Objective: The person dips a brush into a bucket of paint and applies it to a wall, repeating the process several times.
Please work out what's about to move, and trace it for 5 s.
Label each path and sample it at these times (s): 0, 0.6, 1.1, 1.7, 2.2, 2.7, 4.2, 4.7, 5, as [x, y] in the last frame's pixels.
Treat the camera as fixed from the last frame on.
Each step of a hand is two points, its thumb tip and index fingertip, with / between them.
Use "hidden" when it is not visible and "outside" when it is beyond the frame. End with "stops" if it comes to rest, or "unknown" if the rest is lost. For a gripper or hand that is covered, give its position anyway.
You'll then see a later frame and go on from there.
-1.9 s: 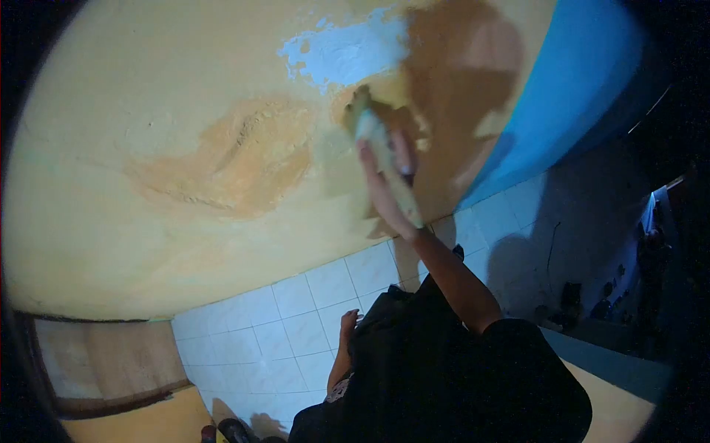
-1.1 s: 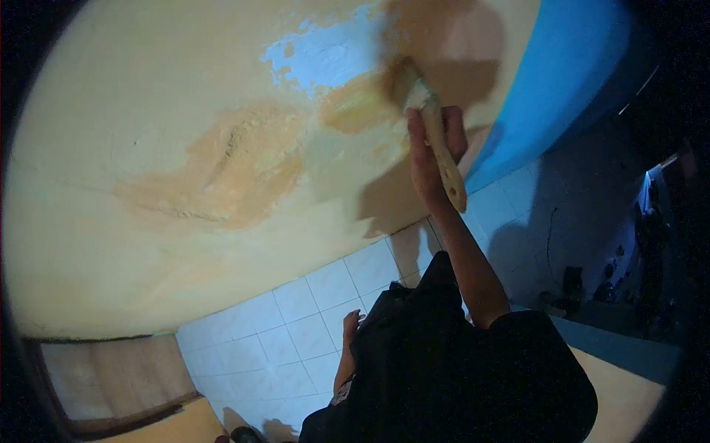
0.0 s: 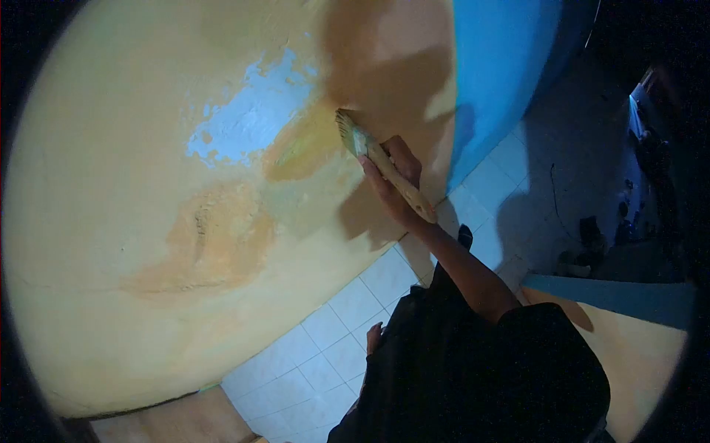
wooden-handled paintbrush: [375, 154] [375, 137] [364, 159] [386, 167] [358, 182] [365, 181] [399, 177] [391, 178] [333, 208]
left hand: [386, 327]/[383, 322] [386, 327]/[383, 322] [387, 330]/[383, 324] [387, 331]/[382, 324] [375, 319]/[378, 317] [304, 338]/[301, 332] [315, 396]/[321, 384] [313, 410]/[319, 398] [313, 412]/[318, 401]
right hand: [367, 156]/[380, 156] [365, 142]/[376, 143] [361, 167]/[372, 164] [372, 173]/[379, 173] [352, 191]/[355, 183] [358, 186]/[365, 183] [389, 178]/[402, 183] [383, 179]/[394, 184] [332, 204]/[339, 203]

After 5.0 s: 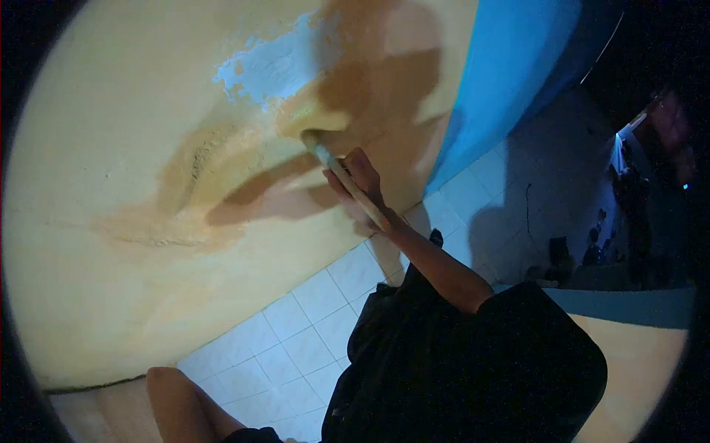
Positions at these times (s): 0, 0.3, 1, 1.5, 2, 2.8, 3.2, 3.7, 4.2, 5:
wooden-handled paintbrush: [336, 169] [396, 139] [467, 257] [487, 286] [506, 358] [482, 438] outside [555, 409] [532, 378] [528, 379]
left hand: [295, 385]/[301, 371] [287, 403]/[293, 391] [358, 338]/[357, 338] [362, 324]/[364, 323] [374, 371]/[373, 369] outside unknown
right hand: [336, 167]/[343, 166] [382, 141]/[390, 140] [461, 259]/[463, 255] [484, 286]/[486, 280] [502, 358]/[505, 357] [479, 436]/[483, 437] outside [552, 411]/[557, 406] [532, 376]/[531, 372] [530, 378]/[528, 374]

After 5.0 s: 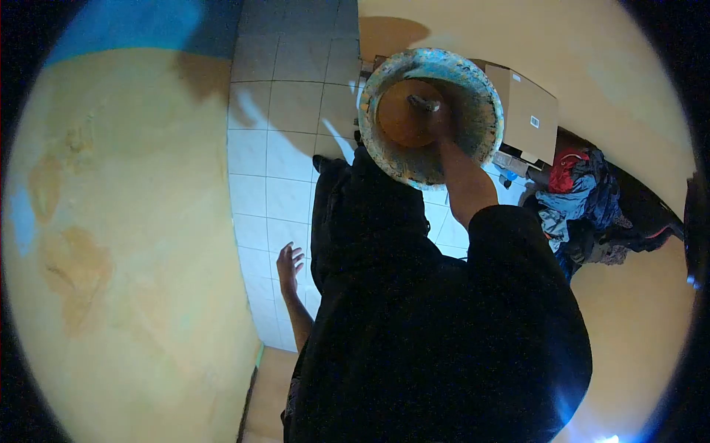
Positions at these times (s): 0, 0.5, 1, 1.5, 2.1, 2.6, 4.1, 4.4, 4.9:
wooden-handled paintbrush: [424, 104] [426, 103] [436, 101] [428, 116] [443, 126] [452, 162] [58, 128] [29, 175] hidden
left hand: [290, 248]/[293, 244] [300, 251]/[304, 248] [290, 231]/[290, 225] [257, 211]/[258, 204] [250, 215]/[252, 210] [243, 223]/[246, 217] [202, 212]/[210, 209] [181, 212]/[187, 207] [218, 218]/[218, 215]
right hand: [422, 102]/[418, 99] [424, 104]/[430, 96] [429, 101]/[437, 97] [420, 123]/[425, 116] [431, 129]/[442, 120] [456, 161]/[457, 149] [55, 132]/[59, 124] [29, 181]/[30, 174] unknown

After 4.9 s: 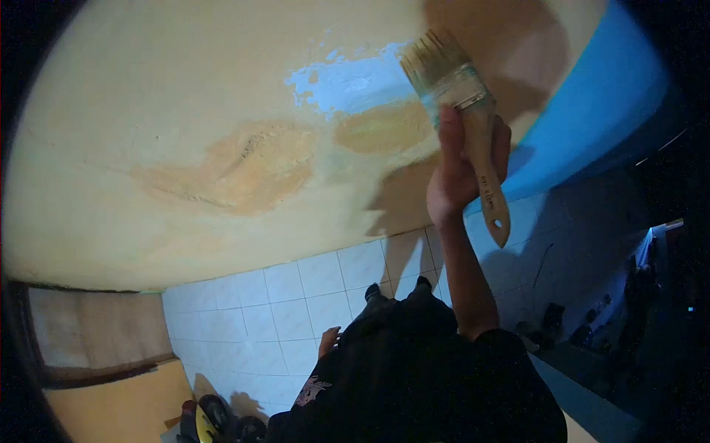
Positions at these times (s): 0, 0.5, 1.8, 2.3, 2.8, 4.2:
wooden-handled paintbrush: [472, 122] [372, 150] [362, 149] [354, 162] [361, 151] [398, 110]
left hand: [343, 333]/[343, 326] [334, 312]/[337, 312] stops
right hand: [445, 114]/[467, 113] [360, 148]/[374, 147] [352, 149]/[365, 149] [343, 164]/[355, 163] [336, 155]/[355, 150] [358, 117]/[390, 108]

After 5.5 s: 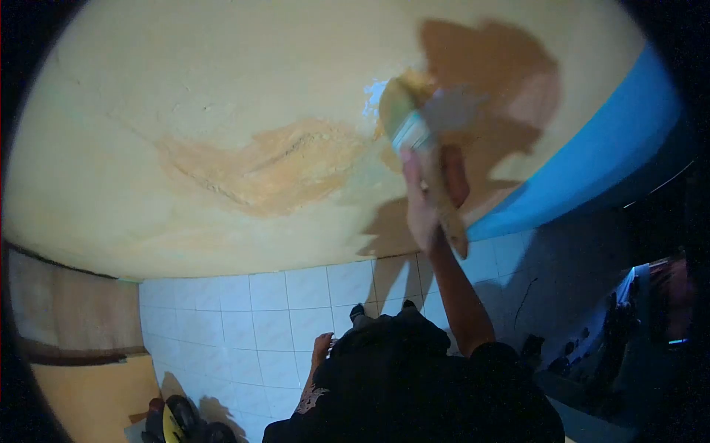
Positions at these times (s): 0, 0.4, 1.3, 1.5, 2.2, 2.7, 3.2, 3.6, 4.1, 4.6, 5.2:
wooden-handled paintbrush: [424, 155] [437, 140] [406, 161] [477, 128] [445, 133] [484, 122] [458, 129] [441, 124] [413, 144] [401, 174] [443, 154]
right hand: [411, 159]/[428, 158] [420, 144]/[437, 149] [395, 158]/[414, 153] [450, 126]/[469, 127] [430, 131]/[453, 127] [459, 117]/[474, 123] [430, 131]/[447, 131] [403, 135]/[419, 132] [411, 144]/[424, 141] [391, 173]/[403, 169] [420, 157]/[437, 151]

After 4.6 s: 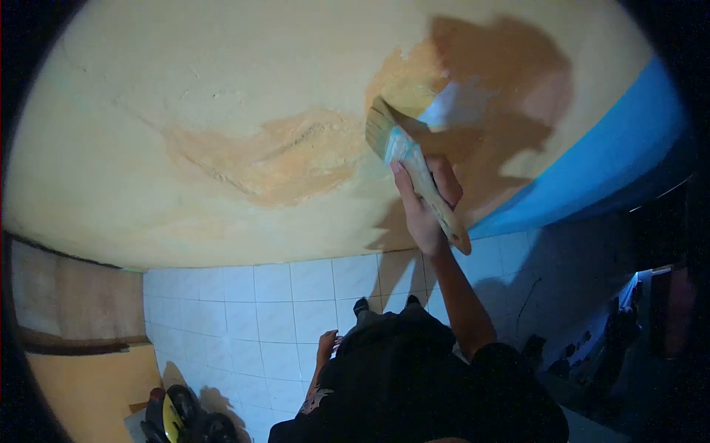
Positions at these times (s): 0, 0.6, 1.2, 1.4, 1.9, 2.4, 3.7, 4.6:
wooden-handled paintbrush: [414, 166] [457, 147] [491, 146] [450, 172] [486, 159] [490, 156] [479, 161] [437, 165]
right hand: [403, 164]/[416, 161] [434, 148]/[451, 144] [476, 149]/[486, 157] [440, 173]/[452, 175] [471, 155]/[479, 161] [467, 156]/[475, 161] [462, 157]/[471, 166] [427, 166]/[437, 163]

